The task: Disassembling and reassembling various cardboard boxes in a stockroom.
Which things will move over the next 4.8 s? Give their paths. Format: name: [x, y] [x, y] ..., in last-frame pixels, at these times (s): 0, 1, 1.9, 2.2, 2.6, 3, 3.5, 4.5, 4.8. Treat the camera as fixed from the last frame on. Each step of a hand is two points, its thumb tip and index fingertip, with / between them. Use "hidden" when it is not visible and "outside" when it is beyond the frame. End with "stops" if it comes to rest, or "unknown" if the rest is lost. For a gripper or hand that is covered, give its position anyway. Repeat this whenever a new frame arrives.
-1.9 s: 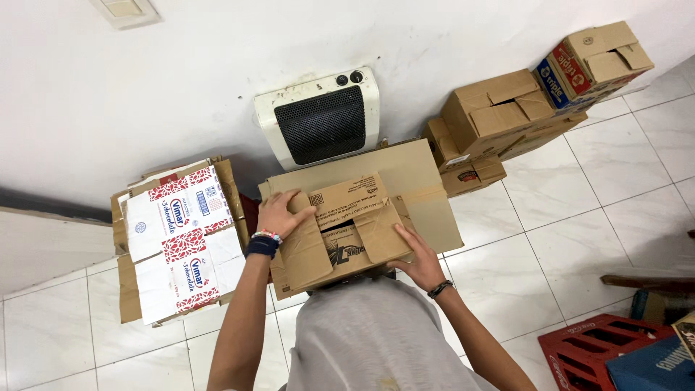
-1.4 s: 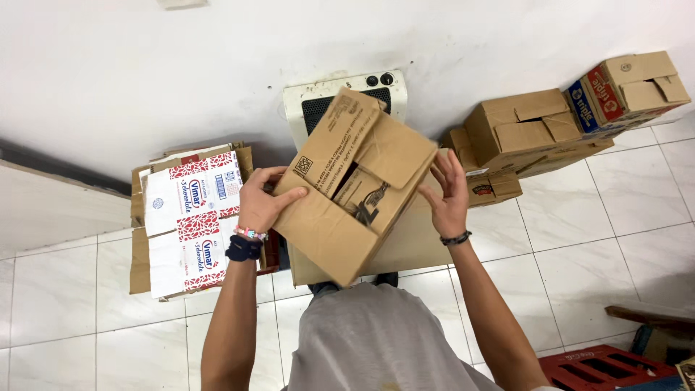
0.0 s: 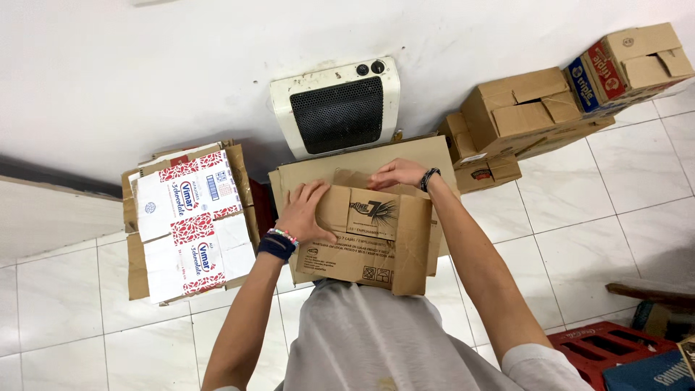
brown Topline cardboard box: [363, 234] [361, 223] [365, 216] [364, 214] [363, 214] [360, 213] [366, 215] [364, 197] [355, 166]
left hand: [337, 244]/[330, 186] [384, 221]/[376, 169] [387, 206]/[393, 171] [383, 183]/[383, 167] [381, 175]/[380, 166] [394, 189]/[387, 170] [326, 157]/[332, 154] [285, 206]/[295, 194] [267, 206]/[282, 192]
right hand: [368, 178]/[366, 180] [396, 182]/[402, 165] [408, 169]/[402, 153] [400, 182]/[402, 158] [393, 203]/[401, 170] [401, 196]/[400, 185] [419, 186]/[431, 180] [453, 197]/[435, 188] [474, 182]/[444, 186]

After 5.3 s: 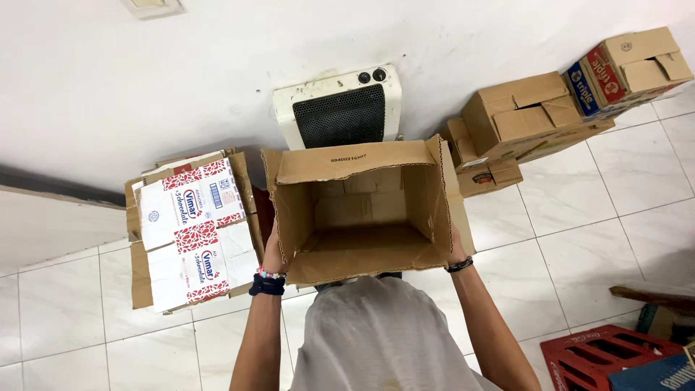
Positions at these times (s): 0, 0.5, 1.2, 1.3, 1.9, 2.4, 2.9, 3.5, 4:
brown Topline cardboard box: [362, 212] [354, 227] [362, 221] [363, 221] [371, 215] [367, 213] [366, 213] [366, 214] [360, 216]
left hand: [277, 218]/[284, 204] [291, 230]/[282, 214] [309, 234]/[280, 204] [333, 230]/[304, 198] [384, 218]/[373, 174] [384, 187]/[369, 168] [385, 170]/[369, 166] [380, 163]/[366, 163] [389, 202]/[379, 173]
right hand: [431, 229]/[429, 211] [443, 231]/[448, 190] [386, 230]/[376, 210] [383, 233]/[375, 211] [407, 183]/[422, 144] [417, 178]/[414, 156] [398, 196]/[398, 163] [400, 196]/[397, 173] [372, 232]/[386, 205]

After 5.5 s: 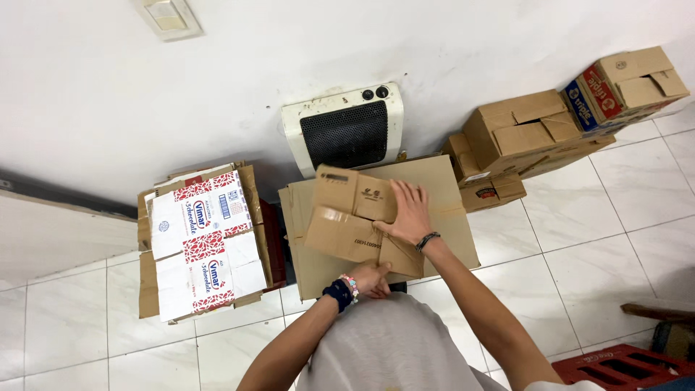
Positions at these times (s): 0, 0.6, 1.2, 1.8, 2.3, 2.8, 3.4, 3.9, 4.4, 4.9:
brown Topline cardboard box: [367, 220] [363, 226] [364, 229] [361, 226] [359, 229] [355, 238] [360, 223] [361, 226] [402, 239] [509, 246]
left hand: [390, 260]/[388, 286] [385, 232]/[382, 190] [389, 192]/[381, 179] [396, 204]/[388, 182] [388, 212]/[390, 196] [309, 222]/[302, 211] [310, 223]/[304, 209] [304, 219]/[306, 204] [349, 222]/[348, 204] [460, 231]/[447, 212]
right hand: [371, 222]/[391, 181] [388, 213]/[394, 177] [389, 216]/[399, 181] [391, 215]/[394, 205] [397, 212]/[419, 197] [401, 217]/[407, 216] [411, 207]/[414, 210] [411, 211]/[415, 213] [462, 238]/[451, 240] [583, 249]/[557, 247]

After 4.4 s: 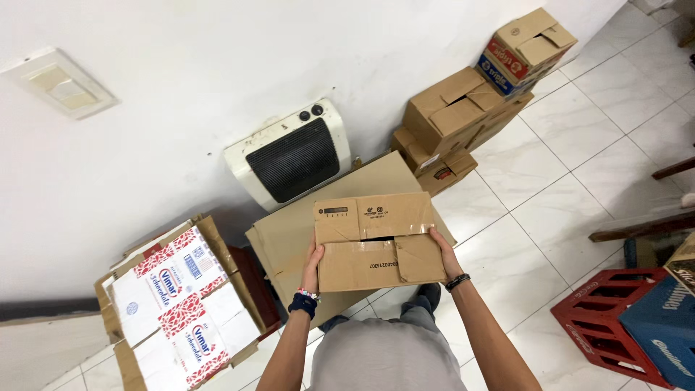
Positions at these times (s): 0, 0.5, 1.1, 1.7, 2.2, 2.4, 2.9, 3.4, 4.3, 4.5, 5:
brown Topline cardboard box: [378, 241] [448, 223] [463, 179] [466, 114] [455, 88] [451, 95] [458, 91] [460, 85] stops
left hand: [322, 241]/[316, 225] [427, 218]/[411, 203] [449, 161]/[439, 156] [468, 72]/[444, 78] [468, 50]/[448, 52] [452, 67]/[436, 65] [459, 61]/[439, 70] [458, 108]/[440, 125] [485, 252]/[490, 253] [477, 289]/[480, 291] [402, 315]/[402, 314]
right hand: [431, 223]/[423, 227] [535, 200]/[515, 205] [559, 132]/[538, 134] [539, 50]/[532, 59] [518, 21]/[513, 31] [516, 25]/[510, 37] [525, 16]/[519, 26] [534, 33]/[531, 17] [487, 159]/[479, 166] [470, 201]/[462, 209] [427, 249]/[427, 251]

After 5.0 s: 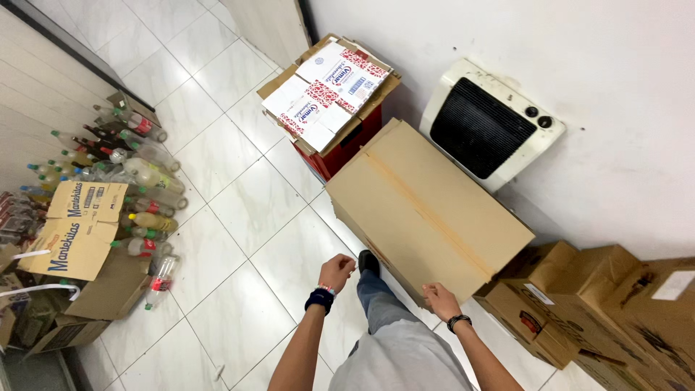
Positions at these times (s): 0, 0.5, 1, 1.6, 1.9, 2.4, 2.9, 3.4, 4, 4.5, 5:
white and red Vimar cardboard box: [325, 95] [325, 95] [326, 101] [325, 101] [322, 87] [314, 83] [368, 129] [417, 190] [419, 184] [413, 191] [411, 191]
left hand: [353, 262]/[354, 264] [322, 182]/[317, 178] [323, 144]/[310, 129] [335, 136]/[323, 126] [317, 124]/[319, 120] [299, 54]/[303, 54] [333, 92]/[315, 91] [388, 159]/[388, 160] [406, 148]/[406, 142] [418, 197]/[437, 166] [440, 177]/[442, 169]
right hand: [423, 283]/[423, 287] [356, 170]/[363, 174] [334, 120]/[357, 131] [333, 108]/[340, 120] [330, 87]/[338, 98] [354, 106]/[385, 124] [409, 151]/[431, 148] [445, 204]/[458, 192] [426, 204]/[457, 184] [414, 177]/[457, 165] [438, 191]/[461, 180]

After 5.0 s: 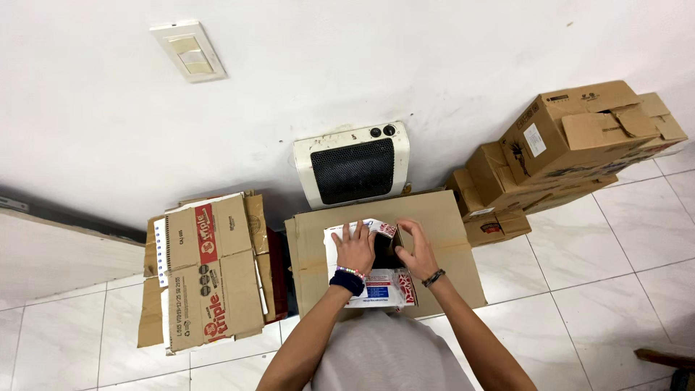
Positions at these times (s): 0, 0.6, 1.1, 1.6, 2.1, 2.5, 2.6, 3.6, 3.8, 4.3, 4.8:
white and red Vimar cardboard box: [369, 264] [368, 253] [371, 239] [368, 256] [357, 279] [356, 279] [357, 280] [357, 276] [358, 276] [361, 277] [355, 276]
left hand: [377, 233]/[366, 225] [369, 226]/[357, 222] [359, 246]/[332, 238] [393, 297]/[385, 314] [371, 274]/[364, 234] [370, 274]/[362, 236] [369, 258]/[360, 235] [357, 235]/[359, 226] [370, 262]/[373, 239] [339, 244]/[334, 226] [316, 250]/[317, 263]
right hand: [394, 247]/[396, 223] [367, 295]/[370, 268] [398, 252]/[417, 251] [371, 245]/[398, 226] [362, 257]/[368, 237] [369, 251]/[373, 234] [369, 252]/[373, 234] [365, 271]/[376, 235] [377, 266]/[383, 240] [389, 250]/[401, 240] [390, 240]/[389, 252]

